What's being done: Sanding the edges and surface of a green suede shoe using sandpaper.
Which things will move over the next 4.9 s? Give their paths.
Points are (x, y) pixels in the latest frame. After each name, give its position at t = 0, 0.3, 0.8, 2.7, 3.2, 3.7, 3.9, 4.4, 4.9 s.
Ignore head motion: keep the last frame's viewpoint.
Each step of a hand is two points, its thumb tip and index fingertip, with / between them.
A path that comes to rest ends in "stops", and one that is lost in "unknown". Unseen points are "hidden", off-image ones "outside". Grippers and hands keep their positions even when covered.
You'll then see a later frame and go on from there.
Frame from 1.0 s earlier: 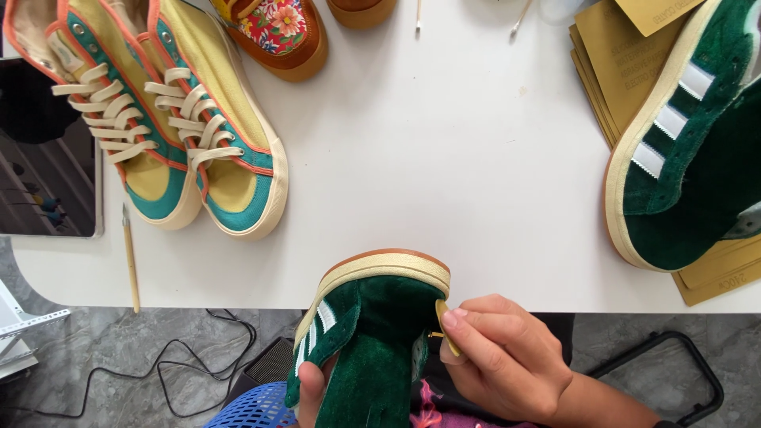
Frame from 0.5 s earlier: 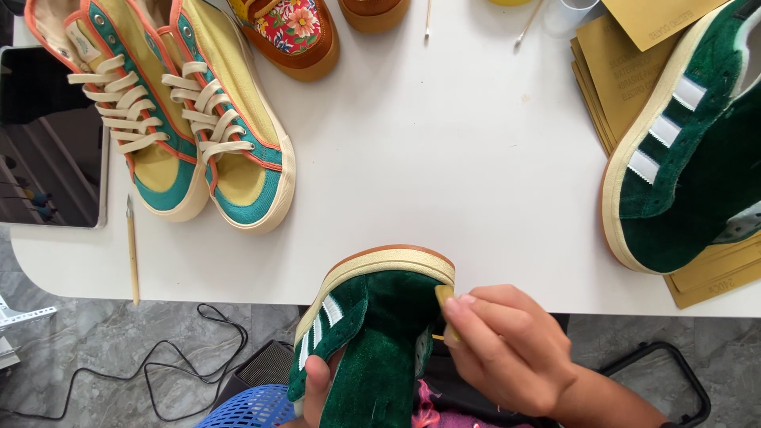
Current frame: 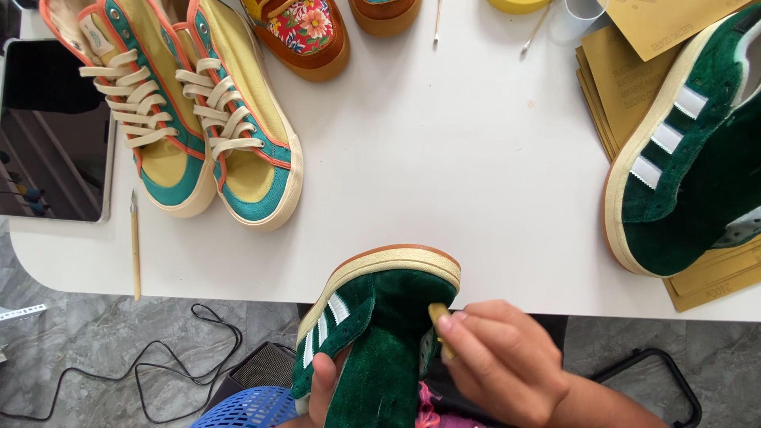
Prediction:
green suede shoe with white stripes: (372, 339) (368, 339) (371, 338) hidden hidden (360, 320) (366, 323) (370, 331) (393, 329)
small piece of sandpaper: (440, 325) (431, 329) (438, 317) (444, 314) (500, 265) (497, 259) (505, 266) (457, 316) (449, 316)
left hand: (318, 353)/(385, 315) (320, 357)/(386, 318) (325, 364)/(400, 327) unknown
right hand: (449, 317)/(451, 306) (439, 324)/(440, 313) (440, 309)/(438, 305) (438, 317)/(435, 306) (505, 270)/(490, 253) (500, 277)/(497, 261) (505, 281)/(506, 271) (454, 302)/(457, 306) (432, 318)/(426, 305)

